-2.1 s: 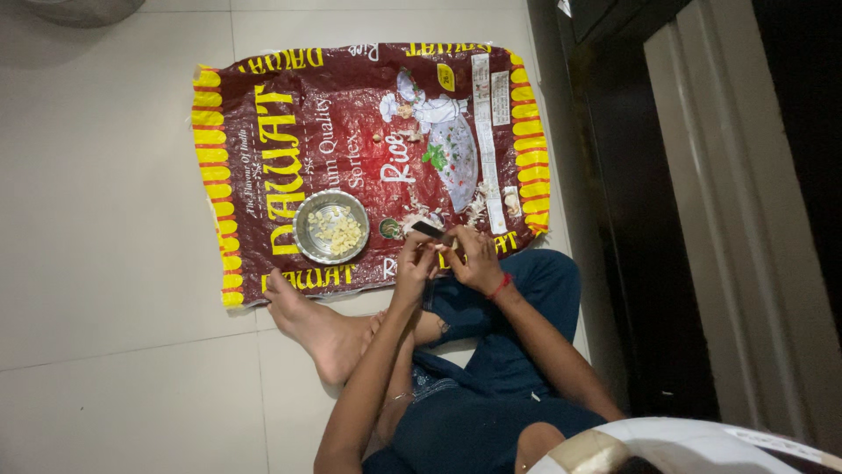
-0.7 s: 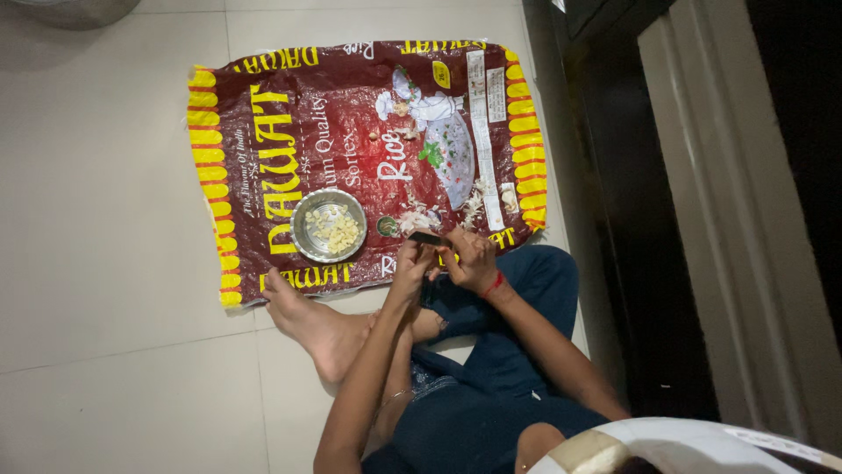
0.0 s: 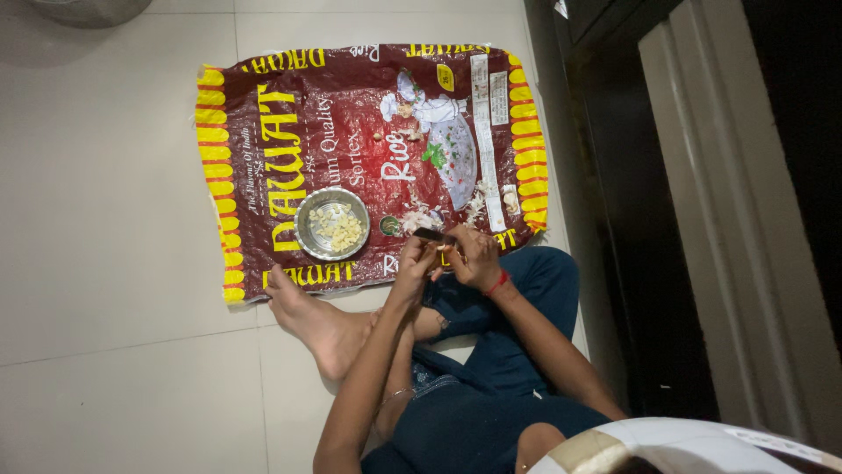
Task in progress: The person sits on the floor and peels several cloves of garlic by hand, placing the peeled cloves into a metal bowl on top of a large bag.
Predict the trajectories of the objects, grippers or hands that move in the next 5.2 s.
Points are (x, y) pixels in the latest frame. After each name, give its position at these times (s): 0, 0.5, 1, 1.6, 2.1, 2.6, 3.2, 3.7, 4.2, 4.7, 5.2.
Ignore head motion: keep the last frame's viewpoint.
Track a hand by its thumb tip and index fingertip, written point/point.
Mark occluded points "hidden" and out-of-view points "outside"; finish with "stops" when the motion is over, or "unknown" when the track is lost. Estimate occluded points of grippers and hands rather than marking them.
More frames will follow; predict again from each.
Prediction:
small kitchen knife: (439, 237) (438, 242) (438, 241) (448, 222) (437, 233) (438, 237) (454, 220) (460, 215) (450, 224) (446, 222) (458, 217)
right hand: (444, 247)/(449, 236) (443, 250)/(447, 244) (442, 248)/(448, 248) (454, 231)/(456, 231) (443, 245)/(448, 235) (442, 245)/(448, 239) (457, 232)/(459, 231) (457, 231)/(451, 220) (440, 241)/(437, 232) (442, 240)/(444, 237) (460, 230)/(453, 221)

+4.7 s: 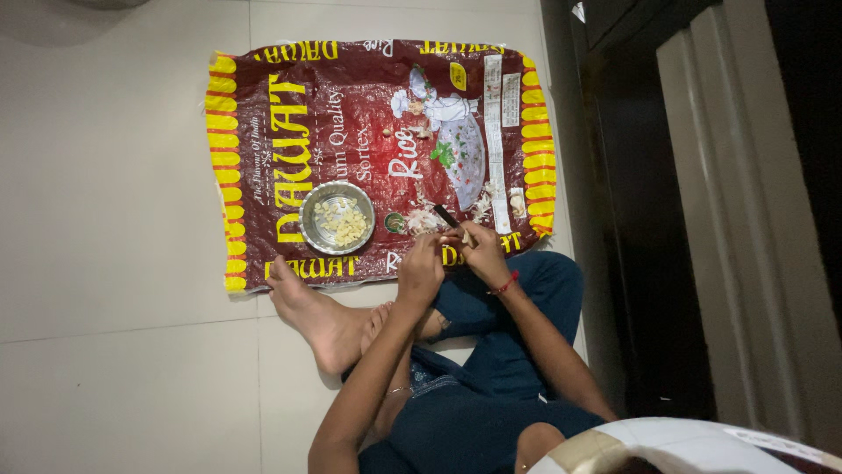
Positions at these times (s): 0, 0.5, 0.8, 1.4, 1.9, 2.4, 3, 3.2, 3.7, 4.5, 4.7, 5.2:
small kitchen knife: (453, 222) (465, 218) (474, 218) (469, 235) (466, 226) (464, 225) (464, 234) (464, 233) (475, 226) (484, 220) stops
garlic clove: (441, 236) (436, 234) (442, 237) (445, 242) (447, 244) (448, 242) (448, 246) (446, 248) (455, 249) (449, 241) stops
left hand: (435, 250)/(437, 236) (431, 242)/(434, 232) (434, 242)/(437, 232) (442, 245)/(447, 252) (443, 252)/(444, 248) (442, 251)/(445, 242) (447, 246)/(445, 250) (444, 253)/(447, 257) (443, 265)/(453, 251) (448, 242)/(452, 247) (445, 239)/(450, 244) (452, 238)/(447, 234)
right hand: (448, 240)/(450, 237) (466, 231)/(460, 222) (454, 235)/(457, 220) (452, 244)/(454, 241) (452, 244)/(453, 245) (453, 245)/(458, 246) (455, 246)/(459, 240) (460, 253)/(455, 246) (458, 246)/(461, 250) (460, 239)/(462, 241) stops

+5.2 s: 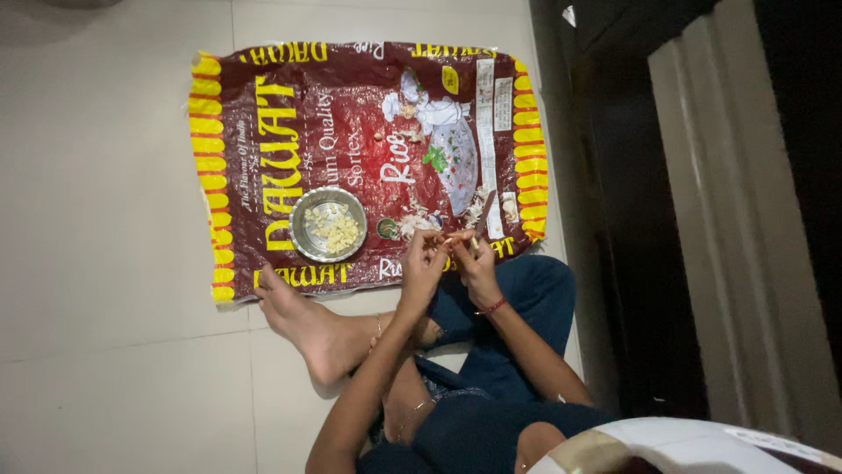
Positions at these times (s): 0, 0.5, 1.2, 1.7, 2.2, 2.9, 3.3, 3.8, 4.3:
small kitchen knife: (482, 221) (480, 221) (472, 222) (476, 224) (473, 221) (466, 226) (467, 225) (459, 233) (477, 221)

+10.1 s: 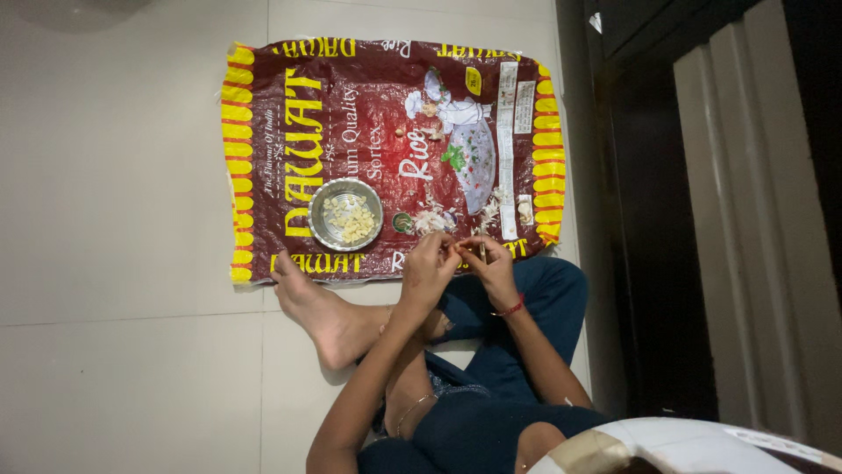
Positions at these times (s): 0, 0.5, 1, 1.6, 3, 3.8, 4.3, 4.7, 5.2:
left hand: (454, 249)/(448, 241) (458, 253)/(447, 243) (455, 249)/(447, 241) (452, 249)/(446, 239) (448, 242)/(446, 236) (431, 238)/(426, 237) (449, 232)/(439, 238) (455, 241)/(459, 227) (462, 245)/(461, 238)
right hand: (461, 251)/(461, 245) (460, 251)/(459, 240) (460, 247)/(458, 239) (461, 246)/(460, 241) (463, 247)/(463, 224) (472, 243)/(474, 222) (471, 242)/(473, 222) (471, 242)/(478, 219) (472, 246)/(483, 217)

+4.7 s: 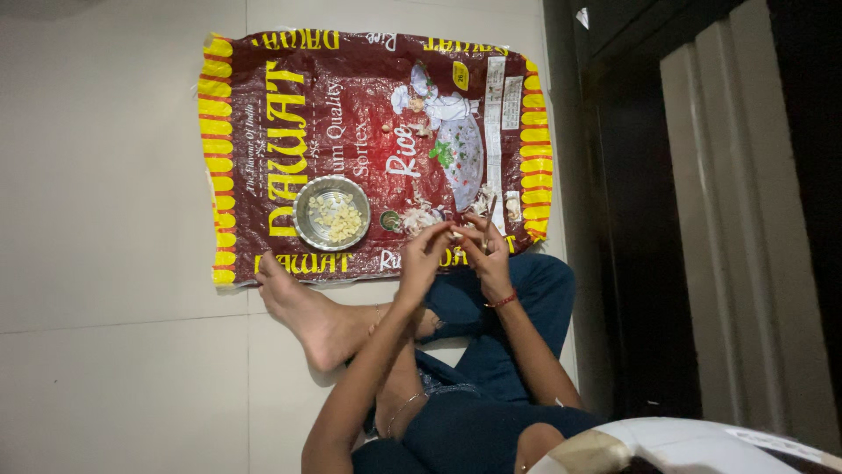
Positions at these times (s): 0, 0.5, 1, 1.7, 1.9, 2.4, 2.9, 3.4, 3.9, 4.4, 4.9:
small kitchen knife: (487, 225) (476, 231) (474, 236) (472, 236) (471, 236) (471, 238) (470, 239) (472, 226) (463, 224) (467, 217) (380, 219)
garlic clove: (455, 233) (458, 236) (467, 246) (472, 249) (473, 250) (473, 252) (473, 249) (458, 245) (443, 240) (414, 236) (376, 233)
left hand: (446, 237)/(449, 222) (452, 241)/(451, 234) (457, 250)/(459, 243) (460, 255)/(463, 245) (461, 254)/(463, 245) (459, 253)/(463, 245) (458, 252)/(462, 244) (452, 249)/(455, 239) (437, 245)/(440, 235) (410, 240)/(411, 230) (372, 239)/(372, 231)
right hand: (462, 238)/(468, 215) (463, 242)/(474, 213) (467, 243)/(466, 249) (471, 244)/(470, 252) (471, 247)/(471, 251) (471, 248)/(470, 251) (473, 246)/(472, 255) (475, 236)/(469, 248) (474, 228)/(467, 251) (476, 223)/(472, 248) (388, 232)/(391, 242)

